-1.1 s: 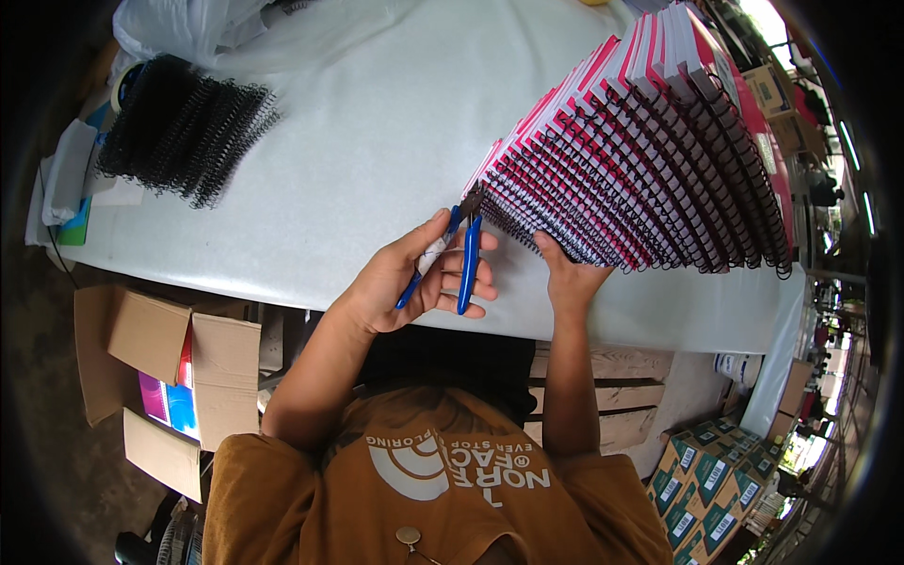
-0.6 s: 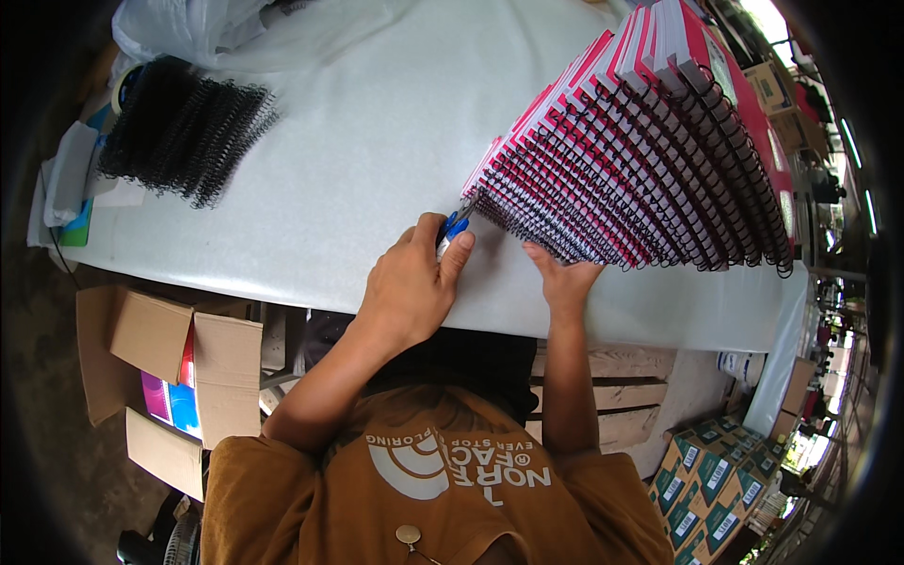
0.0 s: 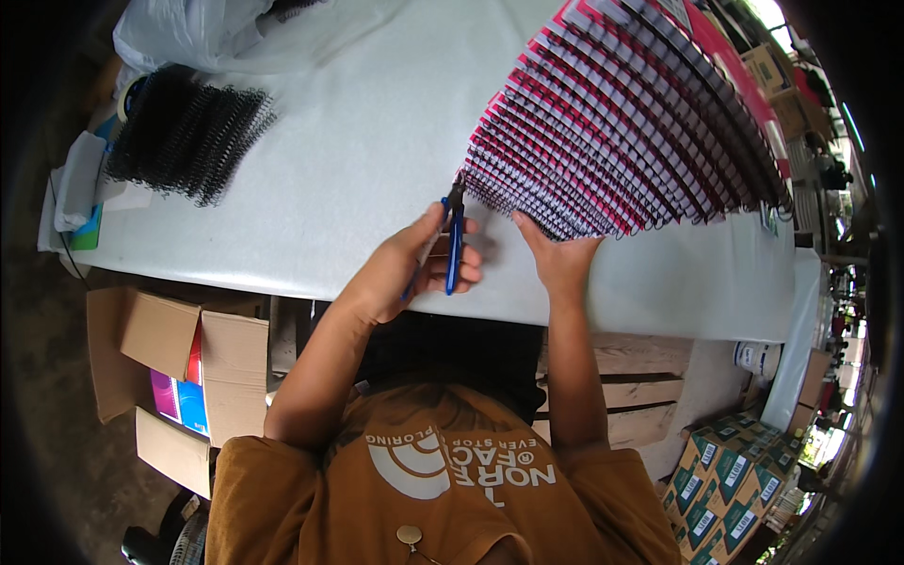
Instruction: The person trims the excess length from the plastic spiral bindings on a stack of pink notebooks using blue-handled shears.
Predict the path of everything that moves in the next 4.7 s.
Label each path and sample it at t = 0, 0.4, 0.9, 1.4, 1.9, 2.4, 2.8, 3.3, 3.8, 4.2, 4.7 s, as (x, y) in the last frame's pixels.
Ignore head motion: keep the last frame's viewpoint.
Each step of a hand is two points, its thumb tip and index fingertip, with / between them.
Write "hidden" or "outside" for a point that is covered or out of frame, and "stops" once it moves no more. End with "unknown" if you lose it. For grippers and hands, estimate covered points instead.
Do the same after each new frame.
blue-handled shears: (449, 230) (440, 228) (442, 237) (438, 229) (450, 205) (447, 206) (439, 234) (440, 237) (440, 239) (430, 232) (446, 206)
stack of pink spiral notebooks: (621, 127) (622, 136) (615, 153) stops
left hand: (437, 201)/(473, 229) (416, 186)/(475, 217) (415, 193)/(477, 224) (407, 190)/(471, 224) (444, 203)/(439, 226) (447, 204)/(434, 227) (420, 190)/(465, 226) (423, 192)/(464, 233) (440, 198)/(442, 232) (428, 194)/(426, 220) (443, 210)/(416, 212)
right hand: (516, 213)/(584, 185) (517, 205)/(621, 186) (513, 210)/(631, 185) (511, 211)/(633, 188) (509, 214)/(625, 187) (512, 212)/(632, 189) unknown

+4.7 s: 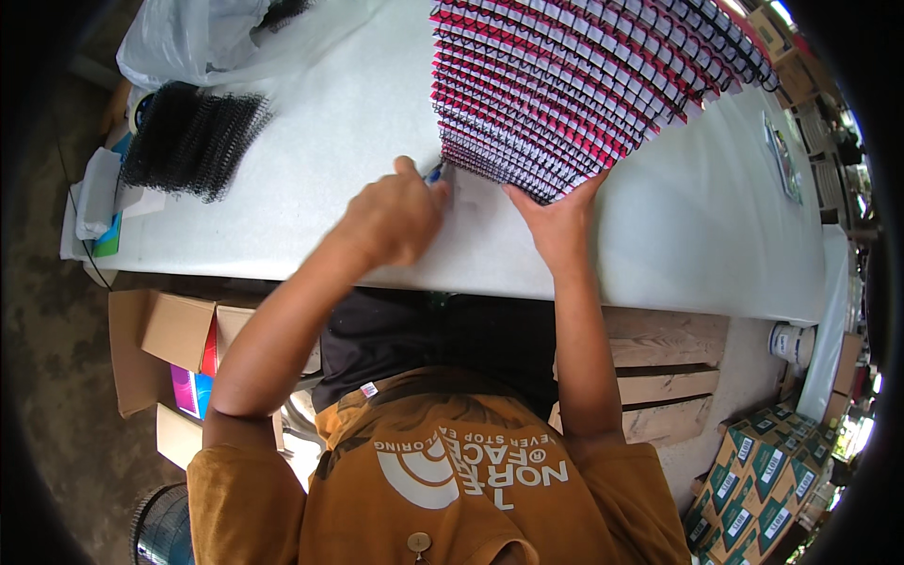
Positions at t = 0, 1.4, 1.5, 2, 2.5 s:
blue-handled shears: (434, 175) (333, 128) stops
stack of pink spiral notebooks: (579, 85) outside outside outside outside
left hand: (437, 183)/(412, 190) outside/(536, 12) outside/(552, 6) outside/(552, 0) outside
right hand: (513, 187)/(617, 142) (601, 53)/(579, 37) (613, 47)/(591, 35) (622, 26)/(605, 19) outside

